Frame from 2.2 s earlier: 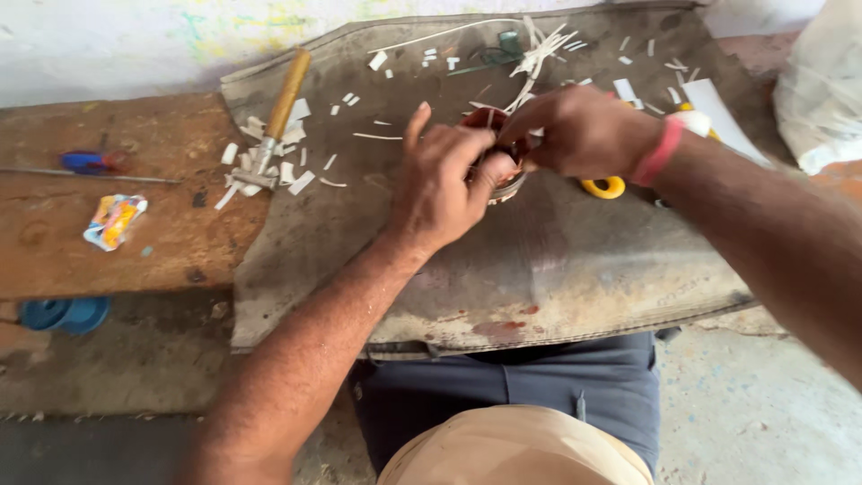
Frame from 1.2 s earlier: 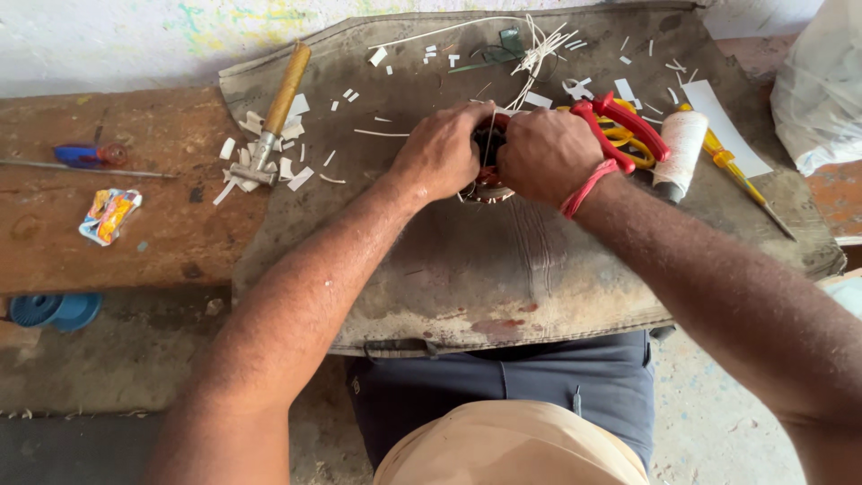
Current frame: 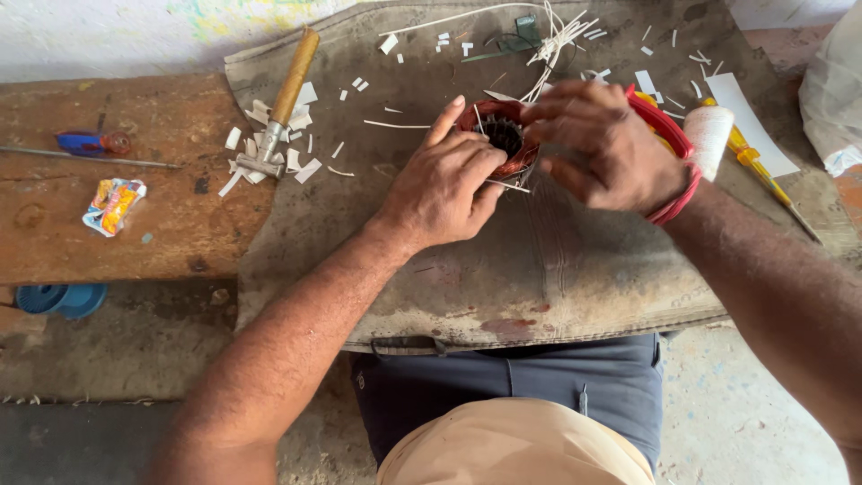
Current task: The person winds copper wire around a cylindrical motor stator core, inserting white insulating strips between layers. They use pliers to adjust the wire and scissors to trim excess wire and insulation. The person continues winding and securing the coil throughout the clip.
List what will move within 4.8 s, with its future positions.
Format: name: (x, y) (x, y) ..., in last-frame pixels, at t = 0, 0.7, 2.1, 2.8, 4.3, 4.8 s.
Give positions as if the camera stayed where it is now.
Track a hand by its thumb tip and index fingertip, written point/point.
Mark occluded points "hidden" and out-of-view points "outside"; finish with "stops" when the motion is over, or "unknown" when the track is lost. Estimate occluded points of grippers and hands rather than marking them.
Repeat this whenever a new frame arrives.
left hand: (495, 183)/(498, 159) (498, 181)/(487, 176) (520, 183)/(512, 174) (466, 208)/(468, 202) (485, 188)/(489, 181) (502, 213)/(500, 204)
right hand: (538, 163)/(521, 137) (519, 178)/(512, 140) (565, 180)/(572, 169) (547, 186)/(543, 153) (604, 32)/(617, 13) (555, 21)/outside

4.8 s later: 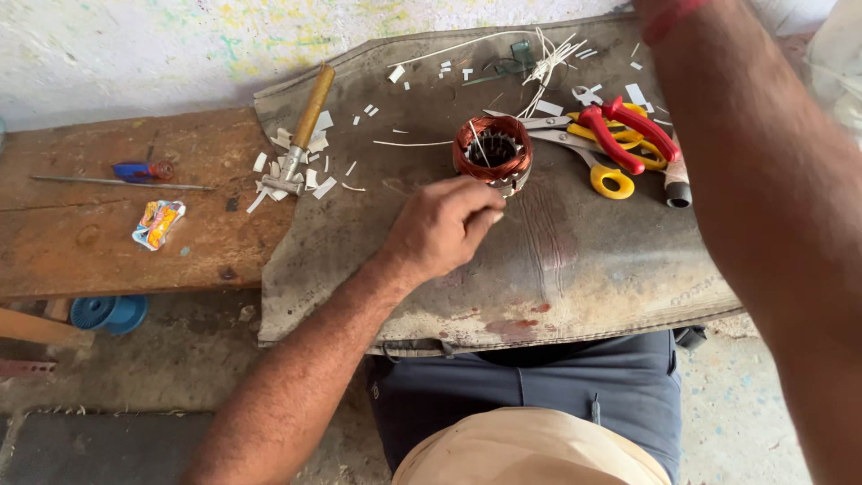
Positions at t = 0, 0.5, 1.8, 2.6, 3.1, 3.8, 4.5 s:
left hand: (498, 213)/(496, 204) (491, 143)/(491, 142) (487, 200)/(500, 123) (536, 177)/(561, 96) (541, 154)/(535, 146) (540, 156)/(530, 152) (560, 159)/(541, 161)
right hand: (542, 48)/(535, 30) (488, 191)/(497, 153) (547, 182)/(552, 177) (573, 123)/(575, 135) (572, 131)/(576, 131) (564, 155)/(571, 139) (581, 124)/(583, 121)

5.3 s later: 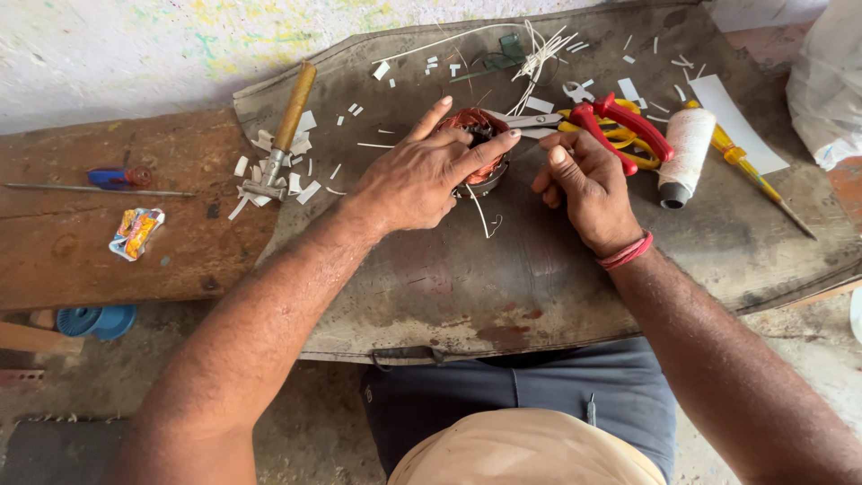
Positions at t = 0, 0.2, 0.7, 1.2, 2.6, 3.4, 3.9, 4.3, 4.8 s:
copper-wound motor stator: (473, 152) (470, 152) (451, 142) (458, 146) (448, 149) stops
left hand: (446, 188)/(515, 134) (447, 171)/(519, 122) (500, 177)/(504, 100) (461, 166)/(454, 168) (435, 145)/(442, 147) (413, 152)/(418, 142) (405, 143)/(411, 120) (424, 169)/(433, 144) (404, 125)/(403, 123)
right hand: (555, 151)/(544, 145) (552, 150)/(541, 147) (555, 142)/(541, 143) (517, 84)/(519, 73) (456, 132)/(467, 82) (369, 97)/(366, 85) (397, 93)/(391, 67) (477, 153)/(469, 129) (492, 98)/(495, 74)

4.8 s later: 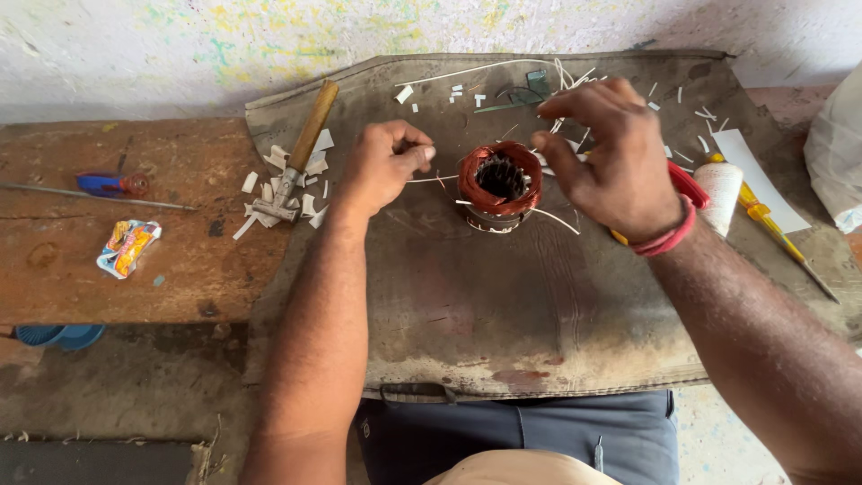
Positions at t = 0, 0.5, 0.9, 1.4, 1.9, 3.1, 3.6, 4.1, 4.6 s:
left hand: (429, 151)/(428, 149) (413, 148)/(428, 94) (409, 140)/(408, 66) (418, 125)/(424, 87) (471, 153)/(471, 149) (458, 152)/(467, 146) stops
right hand: (542, 139)/(548, 116) (455, 129)/(437, 116) (447, 122)/(442, 112) (470, 84)/(472, 71) (559, 13)/(559, 3) (507, 124)/(503, 121) (485, 166)/(495, 189) (484, 186)/(488, 196) (499, 145)/(492, 143)

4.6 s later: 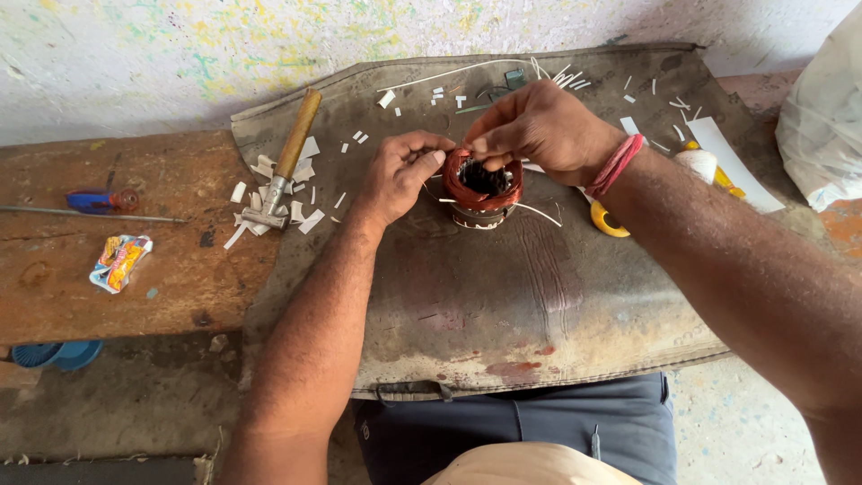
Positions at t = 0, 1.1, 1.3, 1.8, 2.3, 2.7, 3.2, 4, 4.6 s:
left hand: (439, 156)/(450, 147) (477, 173)/(459, 161) (482, 175)/(458, 156) (467, 159)/(461, 148) (472, 161)/(458, 163) (461, 160)/(463, 159) (464, 179)/(461, 160) (463, 164)/(461, 161) (469, 162)/(459, 162)
right hand: (477, 143)/(470, 142) (520, 117)/(504, 112) (551, 104)/(522, 95) (545, 121)/(516, 109) (548, 120)/(514, 111) (517, 147)/(505, 115) (482, 159)/(485, 147) (502, 159)/(480, 156) (495, 159)/(479, 152)

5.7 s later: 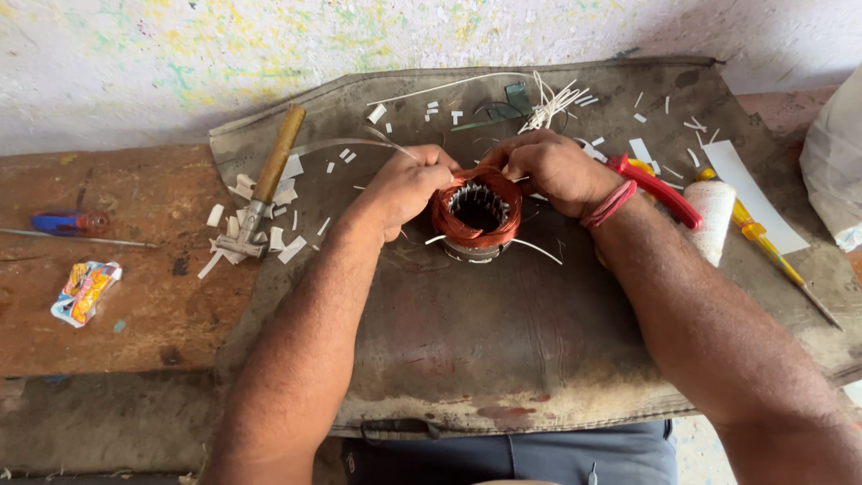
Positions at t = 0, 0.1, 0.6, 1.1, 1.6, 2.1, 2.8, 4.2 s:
left hand: (451, 179)/(459, 182) (458, 174)/(460, 181) (455, 185)/(460, 179) (462, 196)/(463, 183) (470, 177)/(463, 170) (423, 133)/(424, 154) (309, 89)/(329, 112) (231, 154)/(229, 172)
right hand: (510, 170)/(481, 172) (501, 164)/(483, 165) (503, 185)/(476, 173) (511, 199)/(499, 185) (529, 166)/(526, 161) (511, 140)/(524, 119) (490, 172)/(493, 144) (527, 109)/(526, 112)

